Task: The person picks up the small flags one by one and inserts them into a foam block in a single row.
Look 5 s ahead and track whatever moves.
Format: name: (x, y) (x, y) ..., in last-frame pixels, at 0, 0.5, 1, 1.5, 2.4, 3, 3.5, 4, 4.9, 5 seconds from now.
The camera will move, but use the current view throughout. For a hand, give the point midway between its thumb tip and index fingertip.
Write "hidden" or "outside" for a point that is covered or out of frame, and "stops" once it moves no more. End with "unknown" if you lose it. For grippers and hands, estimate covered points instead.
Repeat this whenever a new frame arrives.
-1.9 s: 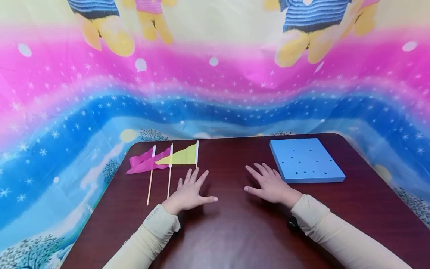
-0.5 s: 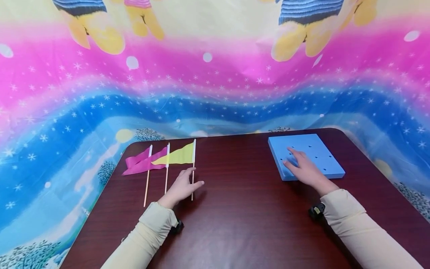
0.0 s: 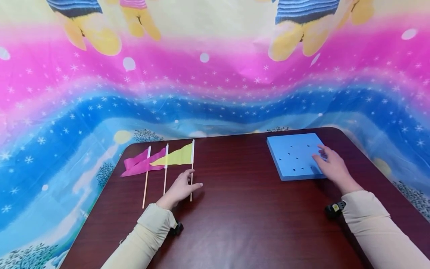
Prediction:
blue foam block with holes: (302, 155) (302, 155) (304, 155) (305, 156) (298, 156) (276, 158) (262, 158) (248, 160) (232, 162) (232, 161)
small yellow flag: (184, 157) (184, 157) (184, 157) (187, 156) (190, 153) (186, 150) (181, 147) (177, 141) (175, 125) (175, 124)
left hand: (199, 178) (197, 180) (195, 179) (192, 175) (192, 175) (190, 171) (186, 169) (185, 165) (190, 152) (190, 151)
right hand: (319, 150) (341, 154) (342, 160) (341, 160) (332, 162) (307, 162) (291, 163) (278, 166) (260, 166) (259, 166)

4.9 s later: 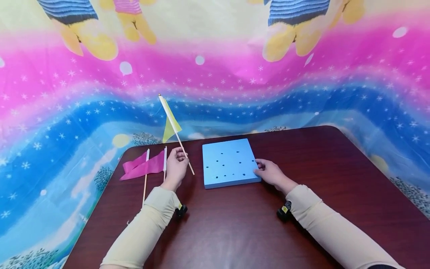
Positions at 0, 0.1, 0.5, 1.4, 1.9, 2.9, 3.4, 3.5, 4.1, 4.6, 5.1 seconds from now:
small yellow flag: (172, 127) (172, 126) (172, 124) (176, 125) (178, 126) (182, 125) stops
left hand: (188, 154) (188, 153) (191, 151) (195, 155) (197, 156) (189, 162) (178, 164) (176, 165) (166, 172) (162, 177) (163, 180)
right hand: (258, 166) (257, 166) (251, 166) stops

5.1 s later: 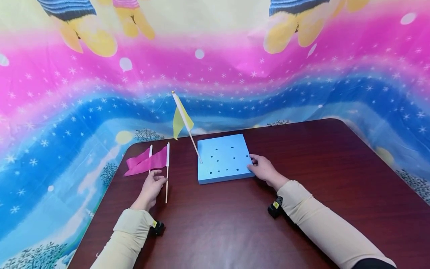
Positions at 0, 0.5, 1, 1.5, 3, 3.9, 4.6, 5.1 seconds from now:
small pink flag: (160, 159) (160, 159) (160, 159) (162, 159) (157, 123) (180, 108) (189, 115) (192, 117)
left hand: (166, 175) (171, 177) (170, 177) (167, 178) (176, 148) (201, 139) (213, 142) (215, 142)

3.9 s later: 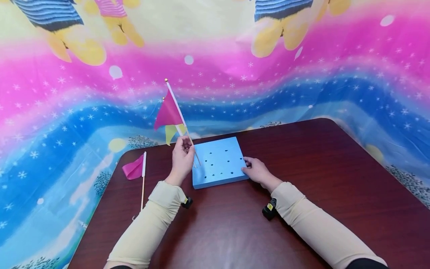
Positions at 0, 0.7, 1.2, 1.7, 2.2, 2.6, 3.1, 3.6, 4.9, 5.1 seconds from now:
small pink flag: (171, 113) (181, 120) (184, 122) (188, 122) (190, 123) stops
left hand: (194, 143) (205, 146) (208, 145) (209, 148) (210, 150) (210, 152) (207, 156) (194, 159) (163, 172) (161, 173)

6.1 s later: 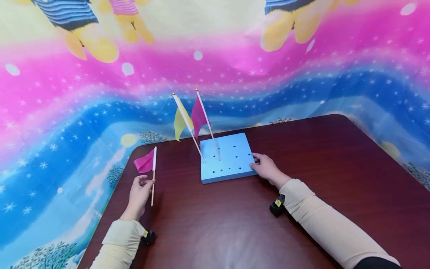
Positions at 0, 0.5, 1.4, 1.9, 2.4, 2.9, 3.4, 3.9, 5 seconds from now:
small pink flag: (147, 162) (147, 162) (147, 162) (147, 163) (145, 165) (160, 152) (162, 153) (145, 139) (178, 98)
left hand: (151, 179) (150, 183) (157, 192) (155, 193) (154, 189) (158, 173) (164, 172) (164, 161) (200, 135)

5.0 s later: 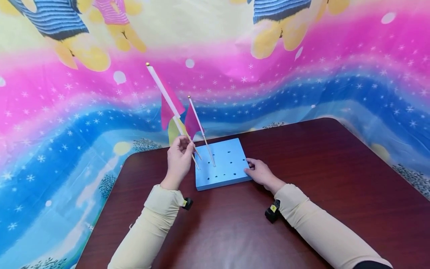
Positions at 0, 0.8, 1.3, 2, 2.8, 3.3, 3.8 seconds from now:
small pink flag: (171, 105) (215, 105) (218, 111) (214, 115) (218, 119) stops
left hand: (193, 141) (223, 142) (229, 145) (229, 147) (231, 149) stops

